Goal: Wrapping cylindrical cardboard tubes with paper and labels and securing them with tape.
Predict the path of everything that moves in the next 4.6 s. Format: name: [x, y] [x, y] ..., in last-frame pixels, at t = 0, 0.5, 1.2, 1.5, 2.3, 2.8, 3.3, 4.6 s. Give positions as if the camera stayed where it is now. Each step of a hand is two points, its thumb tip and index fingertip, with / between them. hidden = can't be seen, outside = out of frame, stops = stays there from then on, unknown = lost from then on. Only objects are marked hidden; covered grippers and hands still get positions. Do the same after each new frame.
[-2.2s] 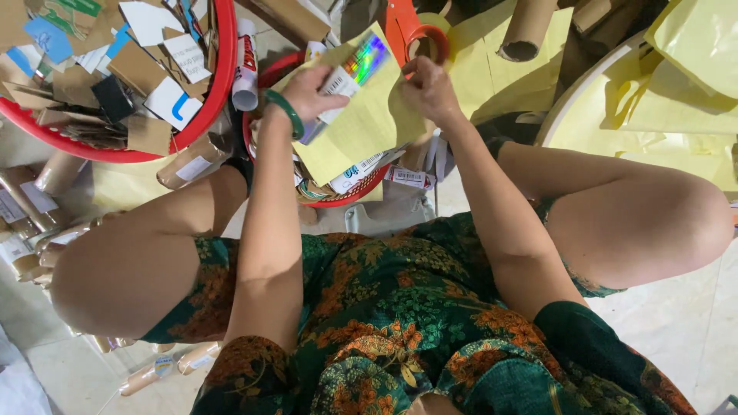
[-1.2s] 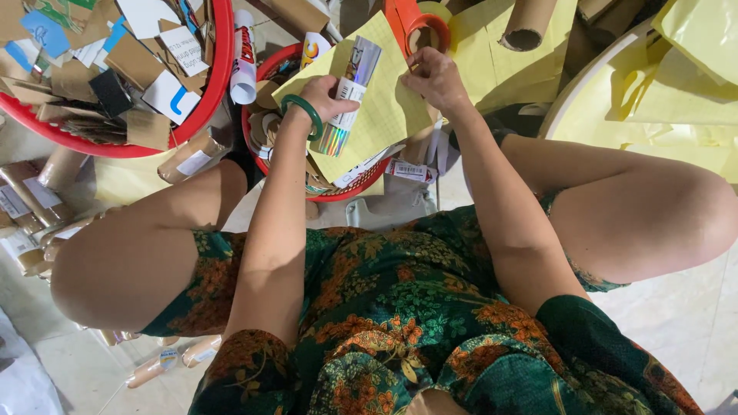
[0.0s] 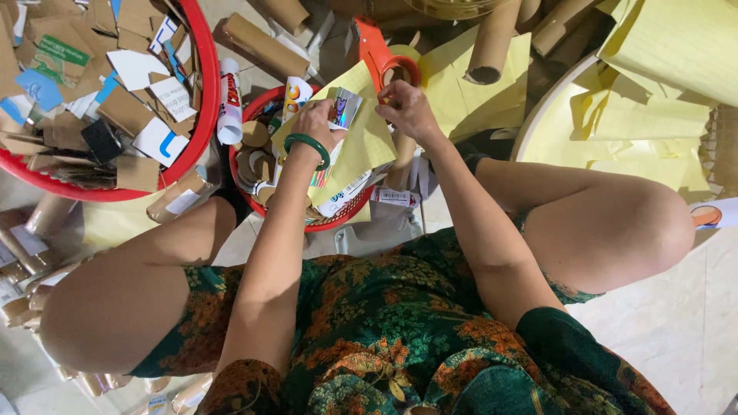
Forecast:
shiny pack of colored pens: [336, 133] [330, 142] [338, 144] [338, 144] [338, 144] [338, 144] [341, 128] [284, 60]
yellow paper sheet: [361, 138] [345, 149] stops
round metal tray with scissors and paper: [447, 6] [447, 6] outside outside outside outside [250, 33] [250, 33]
brown cardboard tube: hidden hidden hidden hidden outside outside [370, 47] [380, 55]
left hand: [343, 130]/[330, 101] [340, 116]/[330, 92] [349, 91]/[338, 73] [320, 54]/[315, 46] [289, 28]/[304, 25] [281, 40]/[290, 41] [345, 143]/[330, 119] [264, 49]/[286, 32]
right hand: [379, 109]/[385, 99] [421, 42]/[417, 40] [453, 17]/[446, 22] [396, 24]/[391, 34] [397, 31]/[392, 32] outside [445, 4]/[440, 8] [455, 37]/[428, 38]

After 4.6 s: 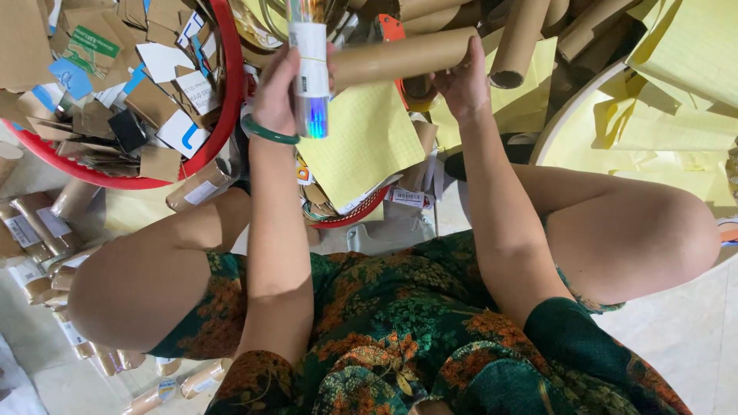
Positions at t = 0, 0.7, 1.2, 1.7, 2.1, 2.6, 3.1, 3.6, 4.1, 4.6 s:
shiny pack of colored pens: [309, 60] [350, 111] [332, 154] stops
brown cardboard tube: [401, 56] [373, 119] [371, 116] [372, 116] [373, 116] [373, 105] [370, 111] [350, 125] stops
rolled white printed poster: [250, 90] [250, 90] [250, 90] [250, 82] [285, 63] [348, 92] [351, 98] [355, 78] [372, 78] [348, 73]
white barcode shipping label: hidden hidden hidden hidden hidden [353, 93] [356, 102] [360, 78] hidden hidden
left hand: [290, 50]/[312, 33] [346, 109]/[355, 96] [312, 112]/[306, 104] [279, 103]/[259, 86] [285, 70]/[271, 53] [326, 127]/[321, 107] [333, 144]/[328, 110] [345, 127]/[345, 99] [358, 128]/[357, 86] [334, 111]/[347, 86]
right hand: [478, 38]/[450, 39] [409, 60]/[400, 55] [413, 58]/[406, 52] [416, 56]/[409, 52] [417, 57]/[407, 52] [431, 51]/[411, 47] [425, 52]/[409, 50] [392, 68]/[398, 53] [412, 38]/[420, 37] [382, 66]/[362, 49]

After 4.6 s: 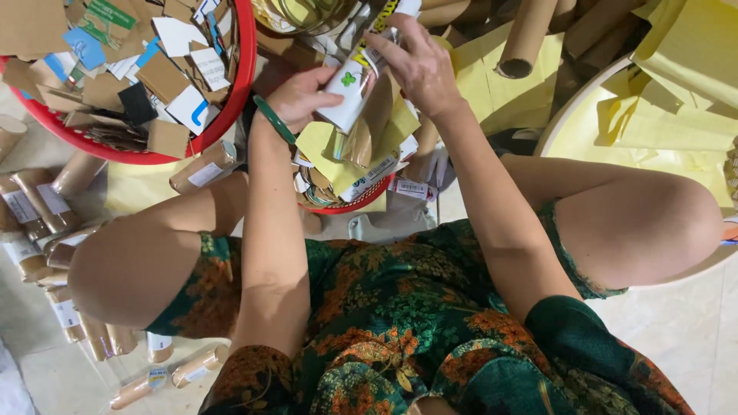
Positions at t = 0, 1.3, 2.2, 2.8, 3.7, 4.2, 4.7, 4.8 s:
rolled white printed poster: [369, 60] [317, 91] stops
white barcode shipping label: hidden [361, 63] [348, 58] [375, 74] [403, 49] [416, 26] [391, 93] [387, 98]
left hand: [341, 99]/[356, 74] [359, 57]/[366, 51] [342, 45]/[354, 40] [382, 68]/[383, 63] [308, 51]/[305, 46] [335, 51]/[338, 47] [321, 56]/[326, 45] [333, 64]/[342, 55]
right hand: [394, 56]/[376, 36] [378, 74]/[376, 76] [388, 73]/[386, 76] [393, 67]/[390, 71] [445, 54]/[444, 57] [444, 39]/[435, 55] [410, 93]/[413, 86] [406, 99]/[409, 92]

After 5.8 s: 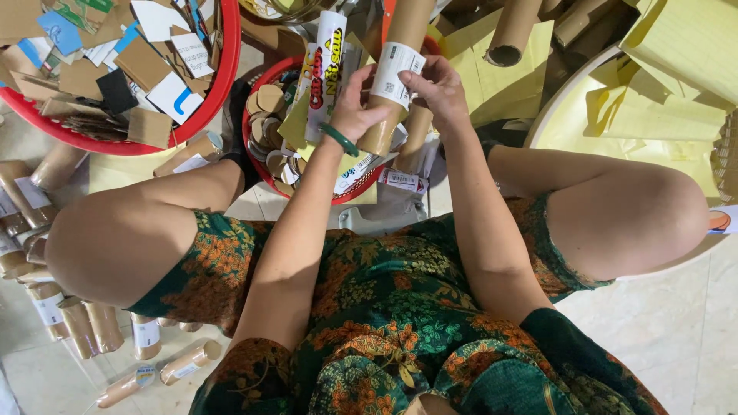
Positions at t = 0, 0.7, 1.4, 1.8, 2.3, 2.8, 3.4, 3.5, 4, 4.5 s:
brown cardboard tube: [398, 71] [393, 90] [384, 88] [376, 86] stops
rolled white printed poster: [325, 76] [334, 64] [385, 79] [387, 78] [347, 72] [324, 64] [302, 64] [299, 59] [304, 35] [324, 29]
white barcode shipping label: [397, 74] [380, 93] hidden hidden hidden hidden hidden hidden hidden hidden
left hand: [389, 108]/[376, 65] [349, 74]/[323, 55] [385, 97]/[367, 74] [376, 105]/[357, 73] [355, 68]/[357, 61] [336, 58]/[337, 60] [295, 41]/[309, 48] [282, 39]/[299, 44] [292, 25]/[303, 25] [300, 17]/[303, 5]
right hand: [403, 75]/[414, 62] [406, 63]/[404, 57] [389, 67]/[395, 54] [401, 63]/[407, 60] [441, 49]/[449, 50] [400, 39]/[399, 12] [367, 97]/[367, 88] [360, 101]/[350, 88] [371, 105]/[356, 83] [368, 105]/[353, 77]

